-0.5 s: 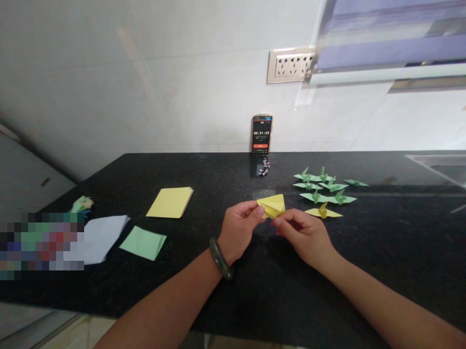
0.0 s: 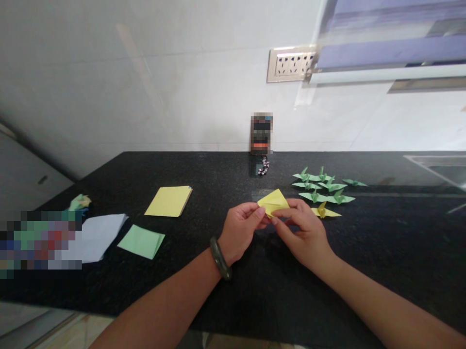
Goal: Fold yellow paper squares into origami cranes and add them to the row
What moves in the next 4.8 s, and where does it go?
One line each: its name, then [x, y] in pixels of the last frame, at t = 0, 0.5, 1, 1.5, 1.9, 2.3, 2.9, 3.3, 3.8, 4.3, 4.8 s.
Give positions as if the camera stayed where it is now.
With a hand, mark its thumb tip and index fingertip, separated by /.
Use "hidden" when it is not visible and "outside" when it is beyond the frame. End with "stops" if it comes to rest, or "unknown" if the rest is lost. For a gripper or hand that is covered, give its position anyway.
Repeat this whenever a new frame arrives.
partly folded yellow origami paper: [273, 203] [271, 211] [271, 214] stops
left hand: [268, 209]/[271, 212] [265, 207]/[268, 210] [266, 207]/[272, 208] [268, 209]/[269, 212] [268, 210]/[272, 212] [264, 209]/[268, 215] [266, 208]/[268, 215] [270, 213]/[266, 223] stops
right hand: [277, 220]/[272, 218] [275, 223]/[279, 225] [273, 224]/[268, 215] [273, 223]/[272, 227] [276, 223]/[277, 229] [275, 224]/[278, 231] [272, 221]/[288, 224] [271, 221]/[289, 223] [269, 218]/[268, 221] [268, 220]/[267, 224] [264, 227]/[267, 229]

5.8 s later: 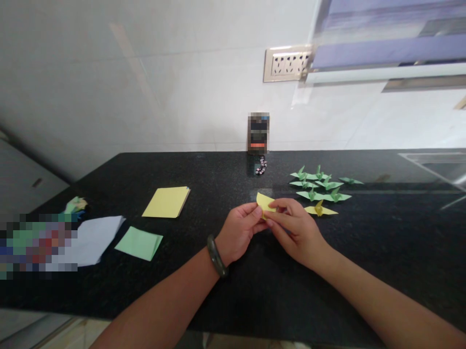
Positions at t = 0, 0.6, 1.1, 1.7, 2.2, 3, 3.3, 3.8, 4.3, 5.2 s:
partly folded yellow origami paper: [266, 205] [272, 223] [273, 219] [272, 225] [273, 229] [270, 227] [268, 227] [273, 229] [270, 215] [274, 209]
left hand: [264, 208]/[274, 207] [276, 221]/[275, 223] [270, 215]/[274, 217] [268, 214]/[276, 218] [273, 217]/[273, 223] [272, 214]/[270, 225] [266, 209]/[270, 222] [277, 226]/[272, 227] [266, 215]/[267, 219] [273, 220]/[279, 214]
right hand: [273, 223]/[262, 217] [277, 215]/[270, 218] [279, 213]/[274, 205] [284, 226]/[270, 226] [280, 229]/[269, 229] [275, 223]/[276, 231] [275, 221]/[274, 229] [278, 218]/[278, 224] [284, 217]/[275, 205] [280, 211]/[278, 216]

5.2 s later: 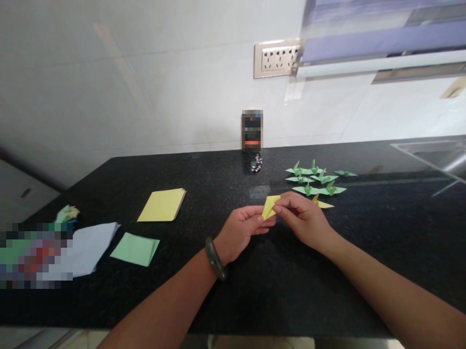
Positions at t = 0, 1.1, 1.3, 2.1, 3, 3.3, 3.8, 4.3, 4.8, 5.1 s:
partly folded yellow origami paper: [270, 207] [263, 207] [265, 209] [262, 211] [263, 212] [263, 212] [264, 214] [263, 223] [267, 223] [268, 221]
left hand: [269, 217]/[275, 211] [260, 205]/[265, 205] [263, 206]/[267, 205] [259, 205]/[264, 205] [258, 204]/[264, 206] [258, 202]/[264, 207] [257, 203]/[263, 208] [263, 209]/[268, 213] [272, 216]/[268, 206] [275, 216]/[272, 224]
right hand: [277, 208]/[275, 213] [268, 219]/[273, 225] [270, 219]/[270, 206] [269, 217]/[268, 223] [266, 219]/[267, 226] [266, 218]/[267, 226] [268, 218]/[274, 209] [265, 216]/[266, 217] [268, 214]/[270, 217] [269, 213]/[271, 215]

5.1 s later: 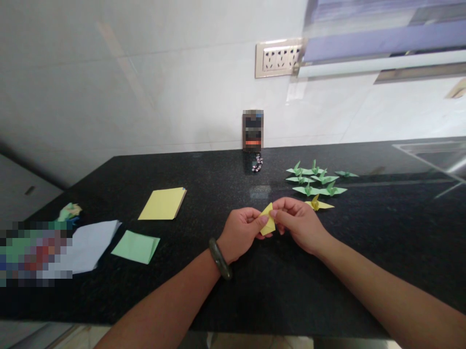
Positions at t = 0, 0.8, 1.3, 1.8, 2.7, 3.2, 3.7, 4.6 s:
partly folded yellow origami paper: [268, 221] [268, 227] [270, 222] [266, 212] [261, 215] [264, 210] [266, 215] [269, 223]
left hand: [275, 216]/[271, 224] [276, 220]/[273, 228] [279, 227]/[279, 221] [272, 218]/[270, 218] [268, 213]/[267, 224] [265, 210]/[263, 215] [266, 212]/[262, 209] [268, 216]/[264, 215]
right hand: [269, 212]/[271, 215] [267, 210]/[278, 222] [270, 205]/[282, 219] [272, 205]/[275, 213] [268, 212]/[271, 212] [267, 216]/[267, 212] stops

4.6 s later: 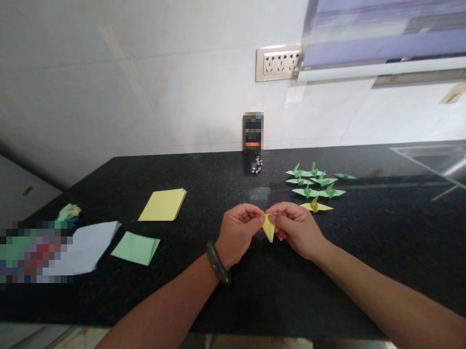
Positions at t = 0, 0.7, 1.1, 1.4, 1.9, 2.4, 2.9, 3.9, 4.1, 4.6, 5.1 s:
partly folded yellow origami paper: [269, 225] [269, 218] [268, 217] [266, 217] [266, 223] [268, 220] [265, 223] [260, 216] [261, 205] [268, 213] [269, 216]
left hand: [268, 218]/[264, 216] [269, 214]/[266, 215] [270, 216]/[267, 213] [268, 216]/[265, 215] [265, 212]/[266, 219] [266, 215]/[265, 220] [265, 213]/[263, 220] [274, 221]/[272, 207] [262, 207]/[270, 212] [273, 217]/[274, 221] [269, 216]/[265, 212]
right hand: [270, 216]/[266, 215] [276, 213]/[271, 206] [268, 215]/[267, 214] [265, 216]/[267, 214] [268, 213]/[267, 219] [264, 221]/[269, 223] [268, 215]/[270, 230] [271, 212]/[268, 211] [271, 209]/[271, 200] [270, 212]/[275, 218] [268, 216]/[266, 215]

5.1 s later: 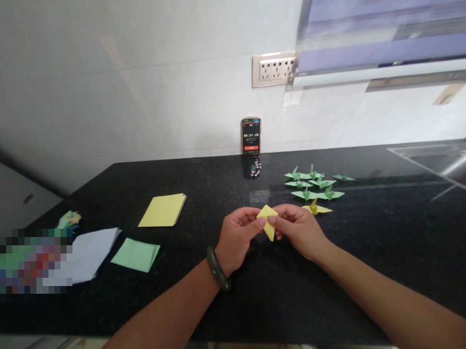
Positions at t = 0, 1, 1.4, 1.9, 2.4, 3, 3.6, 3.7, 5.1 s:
partly folded yellow origami paper: [268, 220] [269, 225] [271, 229] [268, 225] [267, 228] [266, 217] [270, 222] [270, 229] [268, 222]
left hand: [268, 220]/[264, 216] [268, 220]/[263, 218] [267, 222]/[264, 217] [267, 218]/[265, 221] [267, 221]/[266, 224] [277, 226]/[274, 226] [278, 231]/[274, 237] [278, 234]/[274, 241] [271, 226]/[267, 237]
right hand: [268, 220]/[266, 218] [270, 220]/[269, 217] [274, 222]/[271, 224] [270, 220]/[267, 217] [267, 223]/[270, 227] [271, 213]/[272, 220] [268, 216]/[274, 227] stops

